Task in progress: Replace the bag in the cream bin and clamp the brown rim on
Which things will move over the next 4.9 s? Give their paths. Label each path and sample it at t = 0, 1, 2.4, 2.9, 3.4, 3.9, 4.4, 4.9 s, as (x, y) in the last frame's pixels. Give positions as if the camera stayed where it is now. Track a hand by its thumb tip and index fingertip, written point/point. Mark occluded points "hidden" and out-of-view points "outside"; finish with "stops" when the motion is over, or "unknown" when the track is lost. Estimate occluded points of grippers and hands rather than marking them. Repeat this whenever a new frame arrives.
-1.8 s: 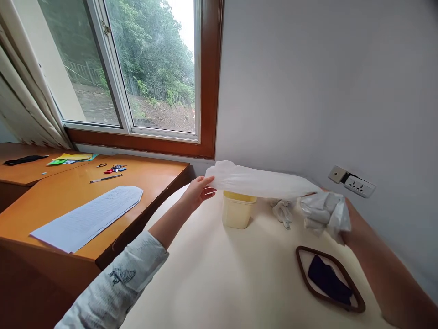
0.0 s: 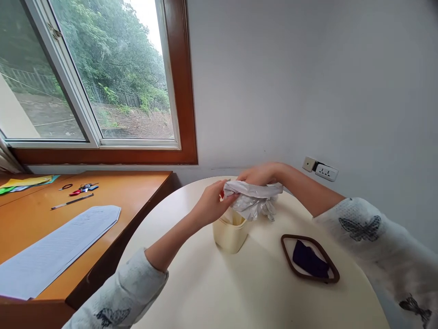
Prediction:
white plastic bin bag: (250, 197) (242, 194) (229, 227) (229, 233) (231, 237) (233, 242) (232, 235) (235, 237)
left hand: (238, 194)/(236, 196) (199, 182)/(203, 179) unknown
right hand: (238, 201)/(240, 200) (266, 162)/(261, 165) (255, 190)/(254, 191) (246, 201)/(247, 206) unknown

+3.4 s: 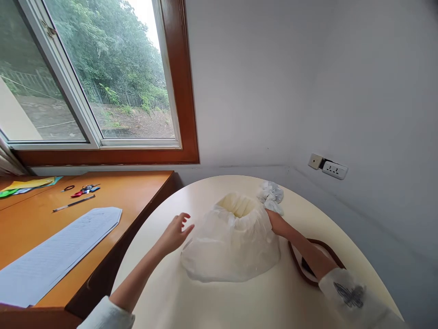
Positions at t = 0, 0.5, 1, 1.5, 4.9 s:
cream plastic bin: (236, 225) (236, 225) (236, 225) (236, 225) (246, 243)
left hand: (196, 228)/(192, 223) (224, 244)/(216, 252) (212, 246)/(207, 236) (235, 239)/(228, 227) (231, 251)/(229, 252)

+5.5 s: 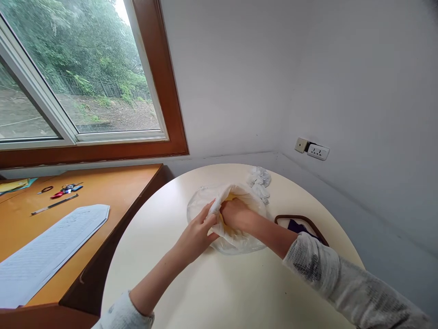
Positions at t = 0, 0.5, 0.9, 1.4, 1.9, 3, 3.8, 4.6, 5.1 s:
white plastic bin bag: (229, 225) (231, 227) (223, 228) (230, 229) (224, 233) (218, 238) (217, 235) stops
cream plastic bin: (231, 219) (226, 210) (220, 212) (223, 209) (219, 215) (215, 216) (212, 209) stops
brown bin rim: (302, 230) (302, 230) (302, 230) (297, 233) (297, 211) (230, 173) (219, 171) (207, 179) (213, 186)
left hand: (217, 229)/(216, 229) (218, 224)/(217, 217) (207, 212)/(203, 204) (221, 225)/(221, 206) (208, 223)/(207, 226) (200, 192)/(202, 188) (196, 177)/(190, 163) (190, 181)/(191, 166) (198, 181)/(201, 175)
right hand: (224, 224)/(223, 221) (228, 218)/(230, 222) (281, 199)/(273, 204) (300, 256)/(296, 258) (301, 226)/(299, 227) (228, 183)/(228, 185) (223, 196)/(223, 203) (227, 198)/(227, 193) (232, 203)/(233, 210)

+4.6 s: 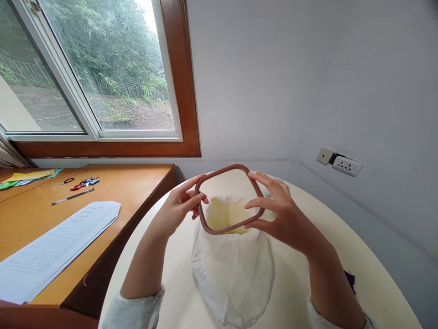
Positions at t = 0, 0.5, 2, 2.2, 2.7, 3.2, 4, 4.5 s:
white plastic bin bag: (233, 265) (233, 265) (233, 265) (233, 265) (233, 265) (233, 265) (233, 275) (234, 278)
cream plastic bin: (231, 236) (231, 236) (231, 236) (231, 236) (231, 236) (232, 234) (232, 242) (233, 245)
brown bin rim: (230, 199) (236, 207) (233, 215) (233, 215) (233, 216) (233, 216) (233, 226) (234, 229)
left hand: (206, 193)/(207, 175) (214, 193)/(216, 185) (216, 201)/(221, 194) (215, 202)/(221, 195) (212, 203)/(219, 199) (209, 205)/(217, 197) (209, 211)/(222, 200) (213, 203)/(219, 211)
right hand: (248, 219)/(249, 213) (255, 227)/(255, 234) (258, 213)/(250, 195) (257, 210)/(248, 195) (254, 202)/(244, 192) (252, 200)/(241, 195) (254, 205)/(244, 205) (251, 204)/(240, 204)

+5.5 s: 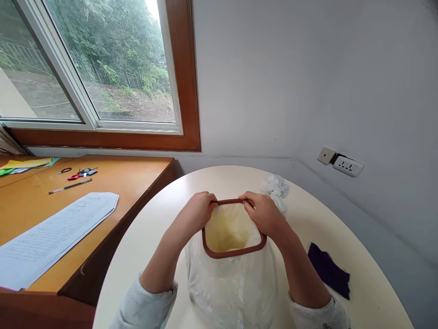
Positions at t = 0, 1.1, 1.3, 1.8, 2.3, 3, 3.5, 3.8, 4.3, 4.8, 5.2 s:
white plastic bin bag: (233, 274) (234, 280) (237, 280) (238, 272) (291, 295) (312, 269) (335, 254) (336, 248) (335, 247) (330, 250) (330, 250)
cream plastic bin: (233, 244) (235, 245) (236, 244) (235, 241) (290, 259) (310, 245) (328, 237) (331, 232) stops
brown bin rim: (234, 228) (235, 228) (236, 225) (235, 224) (292, 239) (314, 226) (331, 217) (334, 212) (337, 211) stops
dark navy cloth: (329, 271) (329, 271) (329, 271) (338, 271) (352, 280) (387, 312) (370, 319) (363, 309) (353, 305) stops
left hand: (214, 202)/(216, 213) (237, 237)/(224, 200) (232, 223)/(227, 194) (197, 240)/(206, 219) (277, 275)/(276, 227) (308, 295)/(279, 239) (324, 257)/(295, 222) (328, 250)/(298, 221) (325, 266)/(303, 223) (221, 275)/(228, 242) (218, 283)/(225, 247)
right hand: (248, 201)/(238, 201) (251, 204)/(240, 202) (254, 204)/(247, 205) (332, 256)/(337, 271) (353, 278)/(344, 273) outside/(361, 313) outside/(341, 300) (364, 316)/(330, 285) (362, 306)/(337, 285) (293, 278)/(280, 257) (240, 276)/(236, 245)

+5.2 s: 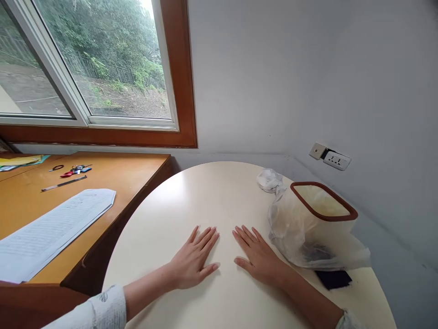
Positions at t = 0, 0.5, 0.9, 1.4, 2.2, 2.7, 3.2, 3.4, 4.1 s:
white plastic bin bag: (315, 233) (315, 233) (315, 233) (315, 233) (301, 230) (248, 218) (233, 227) (231, 230) (233, 233)
cream plastic bin: (318, 220) (318, 220) (318, 220) (318, 220) (310, 214) (256, 201) (236, 207) (230, 211) (231, 212)
brown bin rim: (324, 201) (324, 201) (324, 201) (324, 201) (319, 192) (262, 182) (240, 191) (233, 193) (234, 193)
left hand: (216, 266)/(222, 234) (217, 264)/(222, 233) (216, 261)/(223, 235) (217, 219)/(214, 222) (211, 212)/(206, 220) (208, 210)/(206, 217) (214, 217)/(203, 196) (228, 233)/(207, 195) (231, 231)/(213, 195)

